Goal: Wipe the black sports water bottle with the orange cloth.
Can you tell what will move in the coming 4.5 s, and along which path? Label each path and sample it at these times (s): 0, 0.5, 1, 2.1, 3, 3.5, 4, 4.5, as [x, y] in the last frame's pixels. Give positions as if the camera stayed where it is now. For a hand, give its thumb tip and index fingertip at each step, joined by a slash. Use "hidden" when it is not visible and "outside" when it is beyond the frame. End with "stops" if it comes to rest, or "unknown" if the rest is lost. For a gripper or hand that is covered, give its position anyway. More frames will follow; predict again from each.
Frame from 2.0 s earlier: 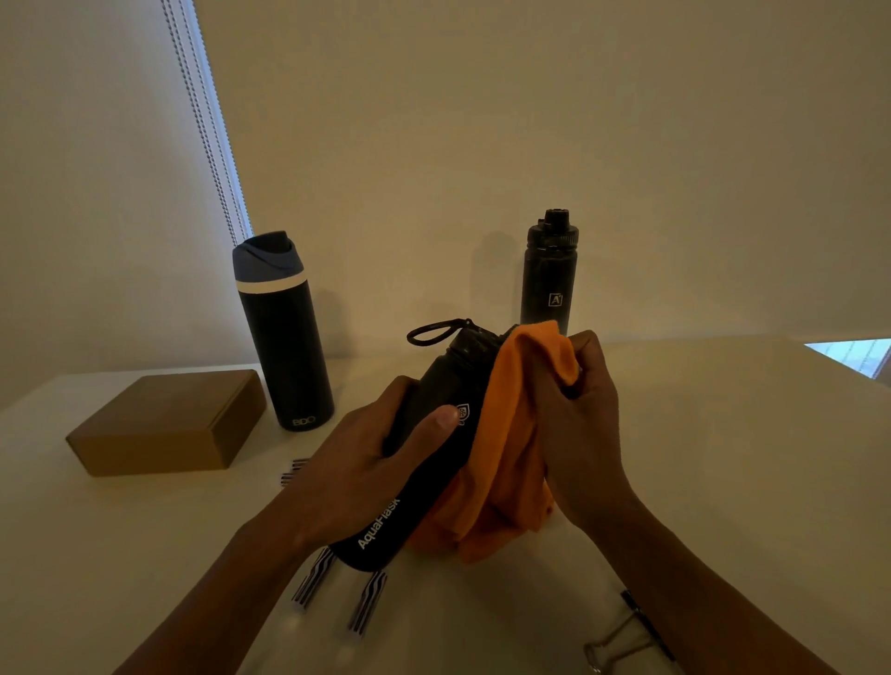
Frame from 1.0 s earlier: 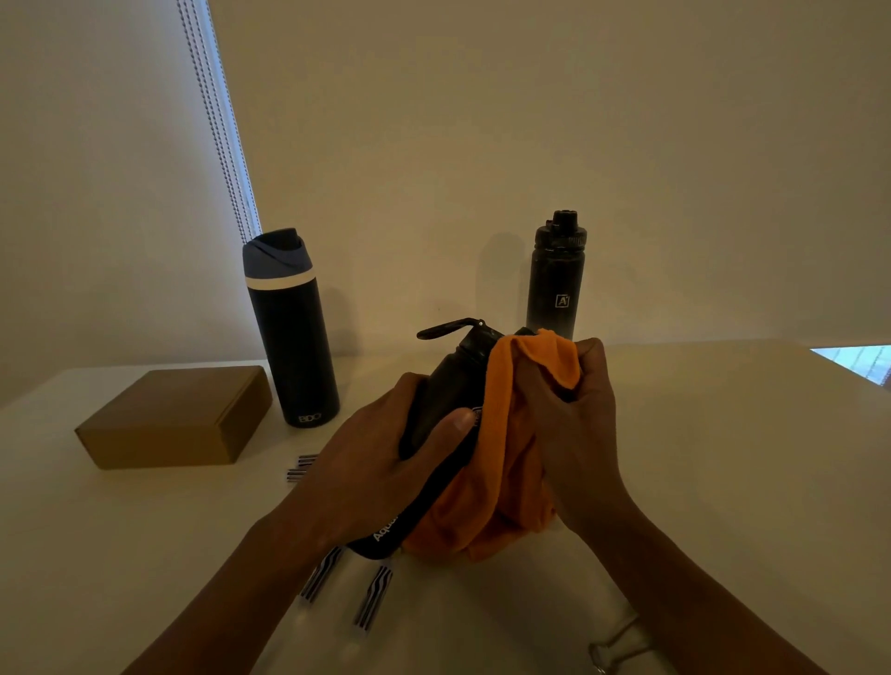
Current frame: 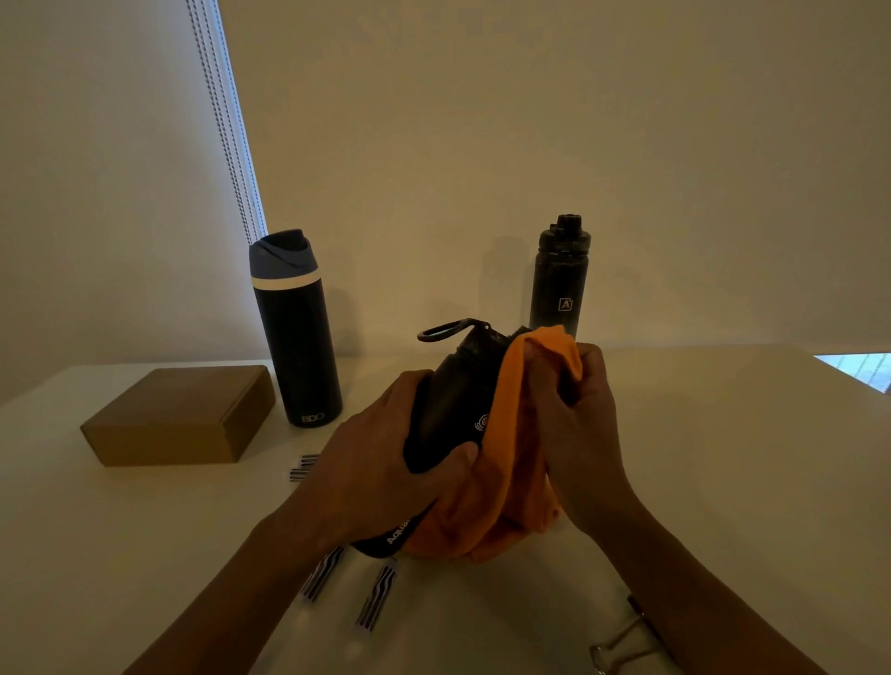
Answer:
black sports water bottle with colorful lettering: [440, 438] [436, 437] [434, 445] [432, 439] [423, 447] [436, 444] [425, 459] [423, 453]
left hand: [474, 451]/[442, 376] [475, 454]/[435, 367] [482, 452]/[441, 365] [471, 473]/[441, 365] [443, 429]/[450, 374] [465, 448]/[447, 358] [469, 440]/[454, 357] [468, 455]/[447, 360]
right hand: [533, 363]/[542, 350] [517, 369]/[535, 352] [513, 368]/[536, 341] [526, 349]/[525, 341] [508, 369]/[517, 338] [517, 362]/[523, 343] [517, 373]/[526, 363] [509, 364]/[526, 360]

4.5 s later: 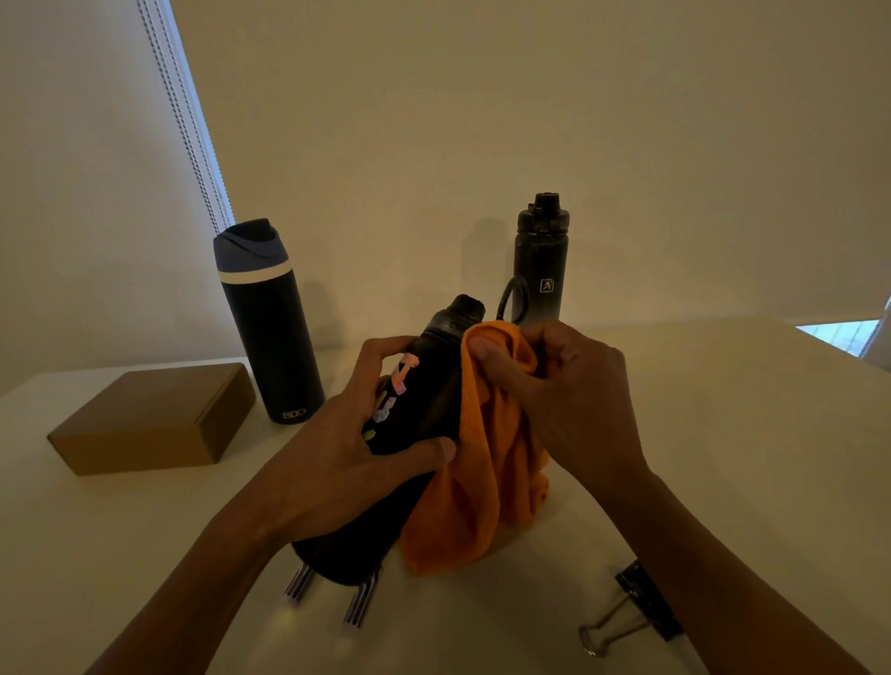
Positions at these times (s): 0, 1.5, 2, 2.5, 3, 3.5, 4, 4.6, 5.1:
black sports water bottle with colorful lettering: [401, 445] [404, 445] [419, 438] [440, 451] [435, 440] [423, 443] [448, 451] [452, 450] [435, 441]
orange cloth: [484, 452] [485, 452] [492, 451] [510, 441] [509, 444] [496, 456] [513, 446] [517, 444] [505, 449]
left hand: [447, 445]/[423, 348] [431, 417]/[429, 356] [456, 439]/[438, 365] [488, 451]/[452, 372] [456, 414]/[451, 355] [439, 409]/[434, 356] [486, 419]/[451, 356] [500, 437]/[455, 359] [472, 406]/[434, 345]
right hand: [487, 349]/[506, 344] [491, 357]/[487, 342] [505, 342]/[497, 337] [517, 328]/[504, 335] [518, 332]/[505, 330] [508, 352]/[492, 345] [528, 325]/[493, 341] [522, 320]/[492, 338] [524, 342]/[494, 340]

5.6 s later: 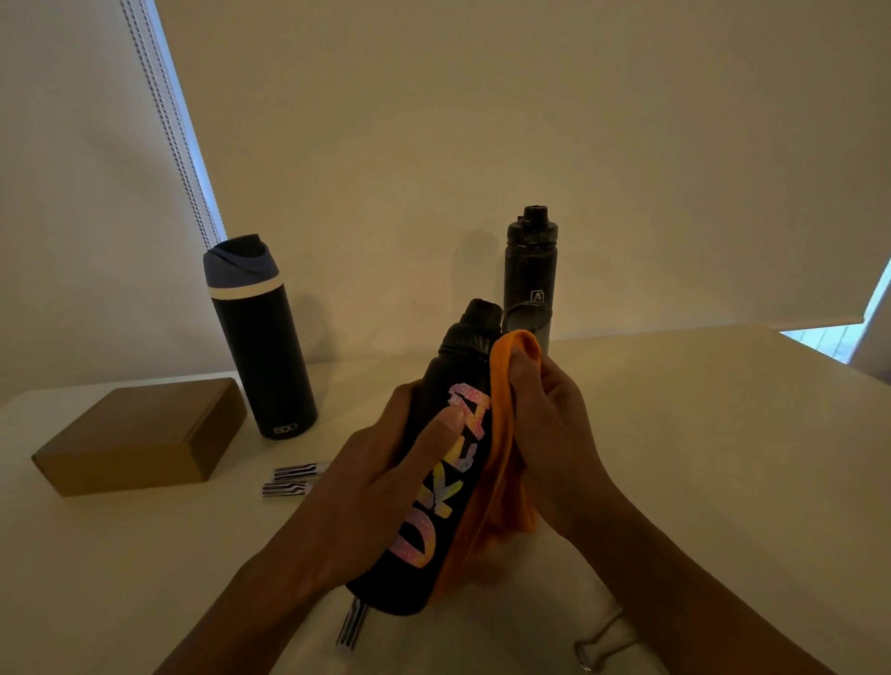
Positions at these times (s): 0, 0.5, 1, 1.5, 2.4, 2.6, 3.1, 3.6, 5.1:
black sports water bottle with colorful lettering: [434, 463] [427, 467] [438, 469] [438, 472] [430, 476] [437, 477] [424, 487] [414, 475] [365, 401]
orange cloth: [498, 462] [495, 465] [499, 453] [499, 454] [495, 460] [502, 451] [496, 461] [497, 459] [476, 463]
left hand: [436, 417]/[437, 403] [447, 407]/[434, 374] [465, 429]/[433, 375] [467, 432]/[434, 373] [454, 407]/[443, 383] [468, 412]/[458, 418] [466, 408]/[455, 417] [433, 398]/[450, 412] [409, 438]/[367, 348]
right hand: [517, 358]/[485, 361] [505, 363]/[476, 366] [506, 354]/[476, 369] [506, 356]/[483, 366] [495, 356]/[481, 367] [507, 370]/[482, 372] [489, 365]/[468, 365] [499, 367]/[477, 358] [504, 353]/[482, 322]

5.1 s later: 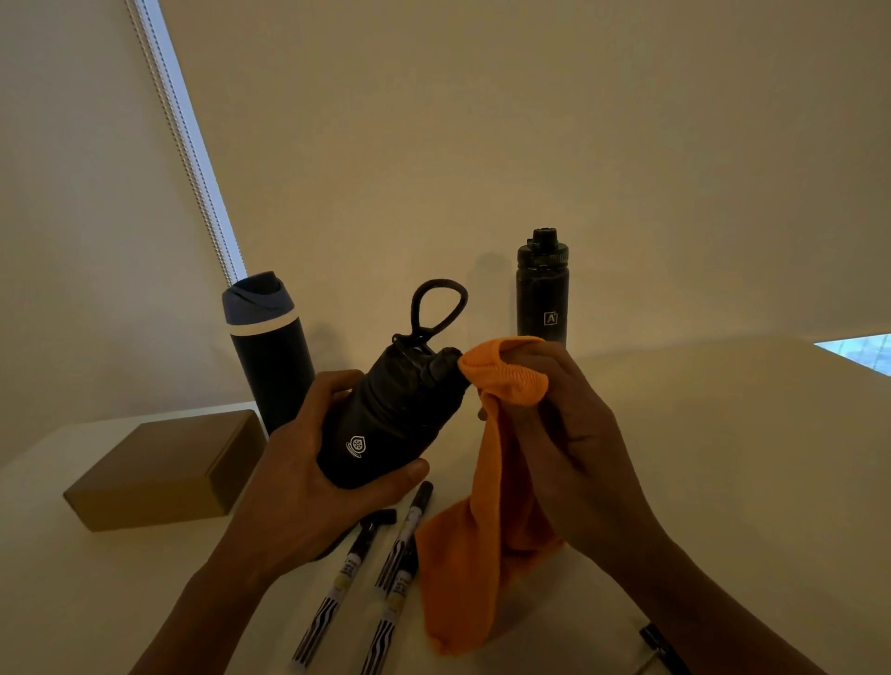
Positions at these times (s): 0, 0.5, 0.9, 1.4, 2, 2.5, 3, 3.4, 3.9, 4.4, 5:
black sports water bottle with colorful lettering: [376, 438] [380, 446] [385, 464] [394, 476] [386, 504] [378, 464] [386, 465] [377, 453] [381, 455] [382, 438] [383, 446]
left hand: [421, 476]/[378, 384] [420, 486]/[376, 382] [433, 510]/[404, 410] [426, 518]/[418, 427] [410, 516]/[412, 426] [420, 472]/[391, 387] [428, 504]/[405, 391] [412, 483]/[383, 379] [417, 486]/[390, 385] [422, 479]/[382, 377] [430, 482]/[376, 373]
right hand: [514, 386]/[491, 355] [498, 397]/[484, 350] [483, 428]/[484, 381] [505, 414]/[517, 370] [507, 403]/[512, 367] [499, 411]/[482, 367] [483, 423]/[454, 378] [513, 405]/[492, 373] [511, 408]/[488, 372] [523, 391]/[498, 357] [493, 421]/[479, 376]

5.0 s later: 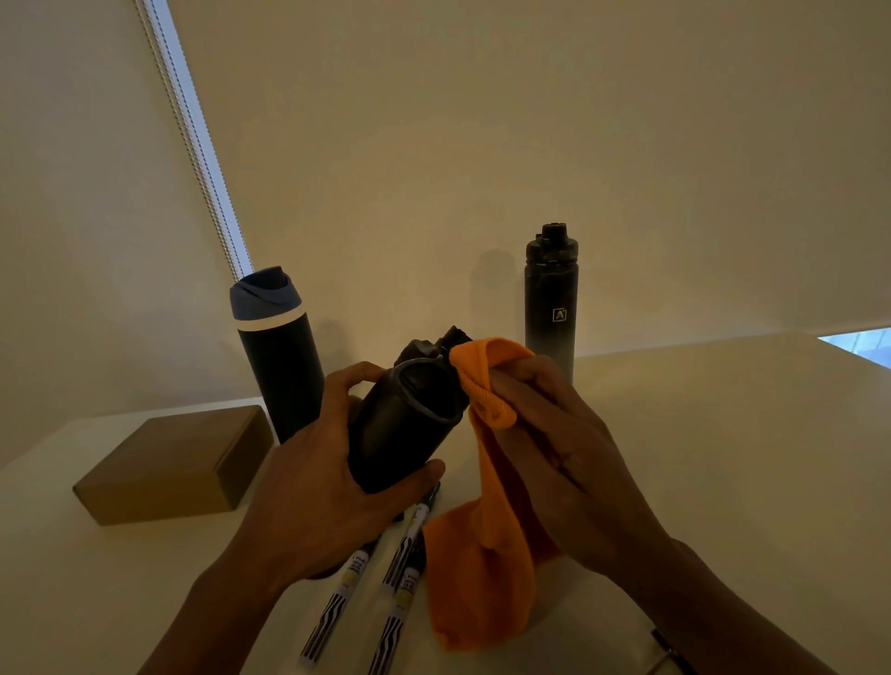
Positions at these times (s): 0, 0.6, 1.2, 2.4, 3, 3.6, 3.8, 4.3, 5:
black sports water bottle with colorful lettering: [393, 443] [383, 444] [394, 458] [379, 433] [373, 440] [373, 434] [373, 441] [365, 454] [377, 481]
orange cloth: [497, 504] [490, 512] [494, 507] [496, 500] [491, 504] [485, 521] [485, 525] [485, 532] [495, 521]
left hand: [440, 479]/[386, 369] [407, 465]/[385, 393] [442, 482]/[410, 387] [440, 477]/[387, 376] [407, 441]/[379, 380] [395, 464]/[365, 387] [398, 472]/[371, 378] [384, 445]/[375, 365] [383, 453]/[387, 402]
right hand: [504, 418]/[489, 372] [505, 441]/[478, 386] [506, 433]/[514, 394] [504, 419]/[528, 402] [495, 428]/[501, 406] [489, 424]/[465, 424] [494, 439]/[463, 433] [470, 440]/[466, 438] [493, 409]/[479, 389]

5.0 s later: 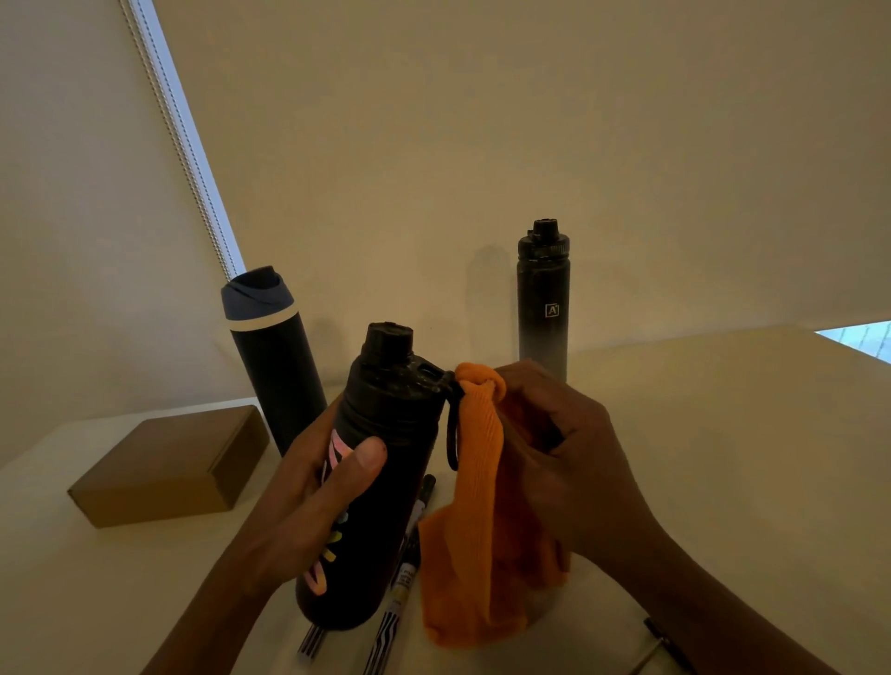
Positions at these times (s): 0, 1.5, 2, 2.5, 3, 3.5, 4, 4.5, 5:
black sports water bottle with colorful lettering: [369, 477] [373, 485] [368, 479] [369, 476] [378, 451] [386, 456] [388, 451] stops
orange cloth: [486, 515] [494, 515] [496, 507] [478, 515] [493, 508] [482, 513] [494, 508] [491, 510] [502, 498]
left hand: [374, 449]/[378, 399] [420, 498]/[405, 435] [416, 481]/[391, 420] [418, 475]/[398, 418] [406, 474]/[395, 397] [420, 493]/[410, 398] [429, 493]/[407, 392] [422, 496]/[396, 393] [430, 484]/[410, 390]
right hand: [483, 404]/[469, 385] [486, 406]/[492, 410] [501, 397]/[502, 380] [479, 417]/[483, 360] [528, 396]/[507, 382] [485, 405]/[477, 371] [496, 409]/[486, 350] [501, 397]/[484, 381] [534, 386]/[532, 358]

